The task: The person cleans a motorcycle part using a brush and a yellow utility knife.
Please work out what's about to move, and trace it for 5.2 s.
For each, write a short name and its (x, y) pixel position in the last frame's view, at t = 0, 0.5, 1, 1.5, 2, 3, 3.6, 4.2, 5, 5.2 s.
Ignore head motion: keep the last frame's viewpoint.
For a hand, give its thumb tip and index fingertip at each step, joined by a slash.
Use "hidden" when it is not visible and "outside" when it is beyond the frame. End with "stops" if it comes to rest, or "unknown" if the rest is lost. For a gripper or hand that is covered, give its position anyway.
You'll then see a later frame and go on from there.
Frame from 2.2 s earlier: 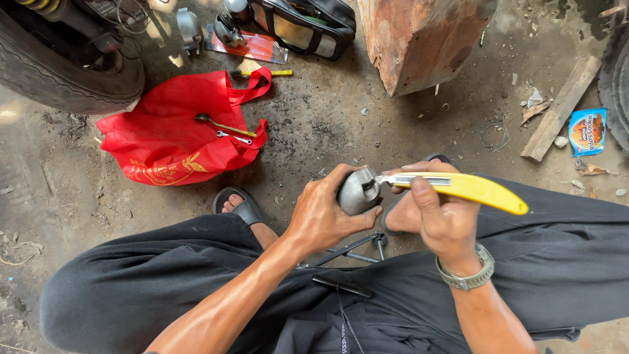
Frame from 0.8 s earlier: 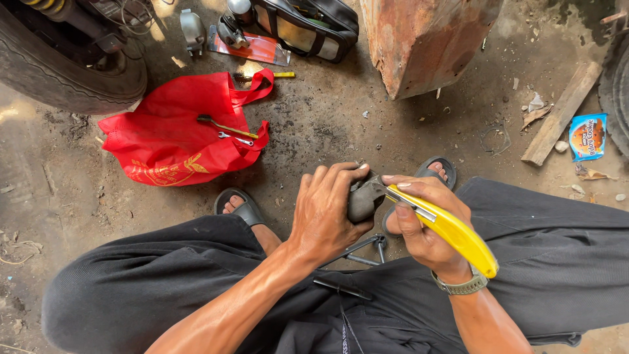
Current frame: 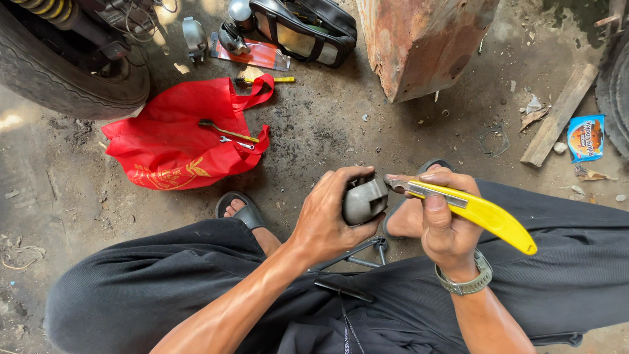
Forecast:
gray metal motorcycle part: (365, 201) (366, 200) (365, 200) (366, 202) (364, 202) (362, 204) (360, 203) (360, 203) (350, 195) (352, 196)
yellow utility knife: (470, 207) (475, 206) (477, 205) (473, 202) (457, 206) (453, 217) (441, 243) (456, 224) (457, 223) (462, 227)
left hand: (376, 222)/(371, 169) (385, 220)/(384, 172) (390, 227)/(384, 165) (387, 226)/(379, 174) (386, 219)/(376, 174) (357, 179)/(370, 173) (354, 171)/(354, 175) (358, 170)/(358, 173) (371, 190)/(354, 162) (373, 184)/(362, 161)
right hand: (444, 195)/(437, 182) (438, 196)/(429, 181) (443, 195)/(434, 180) (424, 189)/(417, 179) (403, 195)/(411, 190) (412, 202)/(416, 188) (389, 219)/(394, 204) (408, 207)/(407, 194) (415, 208)/(412, 190) (416, 214)/(413, 197)

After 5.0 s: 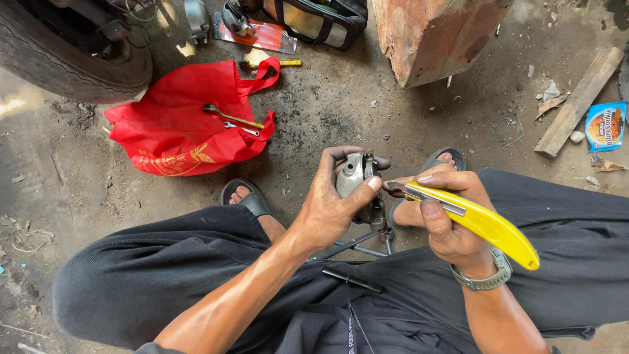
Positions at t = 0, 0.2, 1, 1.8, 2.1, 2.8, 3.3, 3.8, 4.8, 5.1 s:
gray metal motorcycle part: (360, 185) (361, 186) (364, 179) (372, 189) (375, 184) (382, 180) (383, 182) (375, 178) (368, 183) (376, 185)
yellow utility knife: (473, 216) (479, 221) (491, 206) (443, 189) (449, 189) (460, 189) (460, 185) (466, 188) (484, 200) (475, 198)
left hand: (382, 181)/(364, 151) (385, 174)/(373, 150) (361, 170)/(365, 138) (372, 170)/(379, 149) (382, 173)/(378, 142) (396, 204)/(379, 141) (361, 160)/(378, 156) (349, 157)/(366, 134) (355, 165)/(373, 138) (371, 182)/(374, 152)
right hand: (428, 200)/(426, 181) (430, 207)/(426, 189) (458, 183)/(465, 157) (384, 199)/(405, 148) (392, 195)/(414, 148) (402, 191)/(432, 146) (409, 188)/(427, 150) (423, 172)/(436, 144) (461, 190)/(457, 160) (454, 185)/(439, 167)

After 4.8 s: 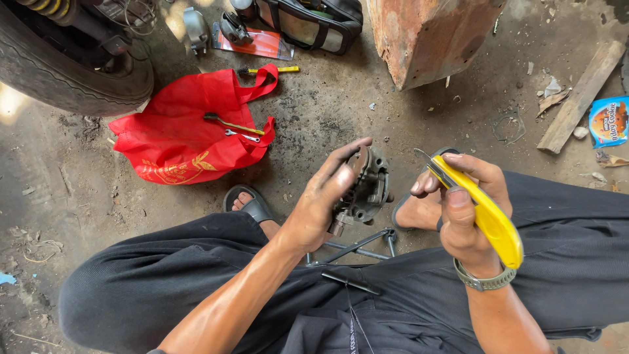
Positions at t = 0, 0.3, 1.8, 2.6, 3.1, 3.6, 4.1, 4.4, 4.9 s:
gray metal motorcycle part: (364, 187) (372, 189) (379, 191) (384, 193) (380, 196) (385, 204) (383, 200) (384, 200) (381, 195)
yellow utility knife: (479, 202) (470, 199) (422, 207) (443, 192) (444, 191) (435, 200) (432, 196) (437, 198) (439, 195)
left hand: (348, 170)/(368, 142) (366, 186)/(369, 156) (369, 190)/(361, 175) (399, 235)/(372, 174) (386, 230)/(364, 170) (396, 238)/(375, 169) (392, 235)/(369, 174) (383, 237)/(369, 167) (376, 221)/(366, 168)
right hand: (455, 192)/(451, 162) (449, 186)/(434, 169) (370, 228)/(411, 182) (418, 192)/(428, 156) (395, 212)/(420, 183) (389, 227)/(412, 202) (379, 220)/(418, 201) (396, 223)/(428, 197) (391, 220)/(436, 192)

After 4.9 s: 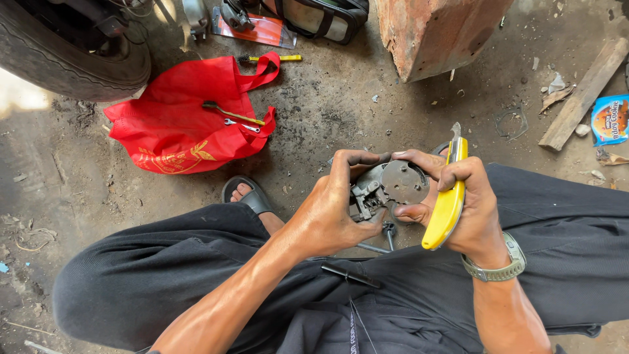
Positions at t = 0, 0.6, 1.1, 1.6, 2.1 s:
gray metal motorcycle part: (389, 189) (390, 183) (363, 164) (193, 105) (186, 116)
yellow utility knife: (449, 191) (452, 186) (426, 169) (277, 92) (218, 97)
left hand: (383, 216)/(374, 162) (384, 210)/(376, 160) (363, 178)/(359, 135) (196, 108)/(180, 107) (198, 118)/(173, 118)
right hand: (398, 215)/(446, 187) (401, 205)/(454, 180) (396, 155)/(421, 129) (268, 85)/(272, 82) (226, 104)/(232, 99)

